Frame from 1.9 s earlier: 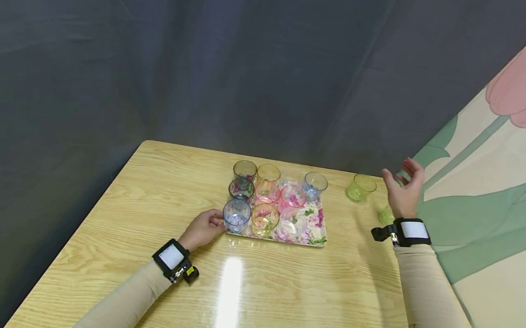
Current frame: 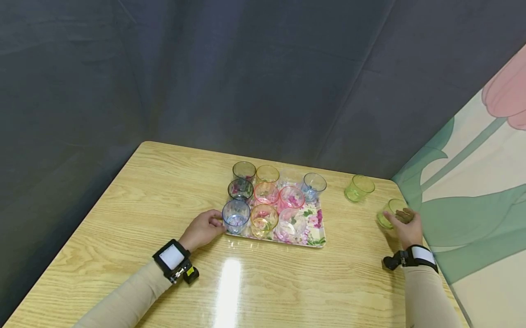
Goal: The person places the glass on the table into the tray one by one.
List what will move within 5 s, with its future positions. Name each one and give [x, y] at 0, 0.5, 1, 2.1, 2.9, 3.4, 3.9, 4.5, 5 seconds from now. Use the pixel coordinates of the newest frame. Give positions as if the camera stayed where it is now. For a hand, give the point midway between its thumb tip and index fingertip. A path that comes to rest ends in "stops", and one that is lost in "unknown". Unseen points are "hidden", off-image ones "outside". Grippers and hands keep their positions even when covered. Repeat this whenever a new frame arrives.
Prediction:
green glass: [393, 214] [387, 206] [355, 204] [316, 212] [316, 208] stops
right hand: [402, 210] [396, 202] [363, 202] [320, 211] [320, 207] [320, 205] [321, 204] [361, 178] [391, 168]

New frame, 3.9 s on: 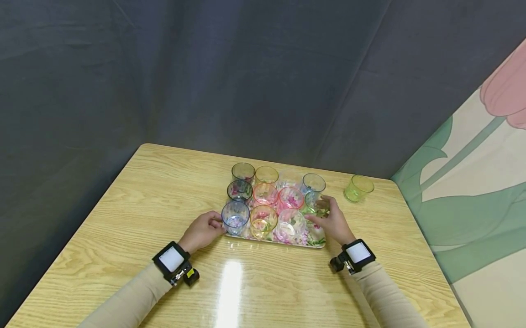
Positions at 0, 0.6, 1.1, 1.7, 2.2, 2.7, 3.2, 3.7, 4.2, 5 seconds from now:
green glass: [358, 189] [358, 189] [358, 189] [358, 189] [359, 190] [359, 190] [359, 186] [362, 199] [349, 218] [325, 230]
right hand: [321, 205] [360, 178] [389, 167] [373, 186] [367, 188] [366, 189] [366, 186] [370, 200] [358, 220] [331, 232]

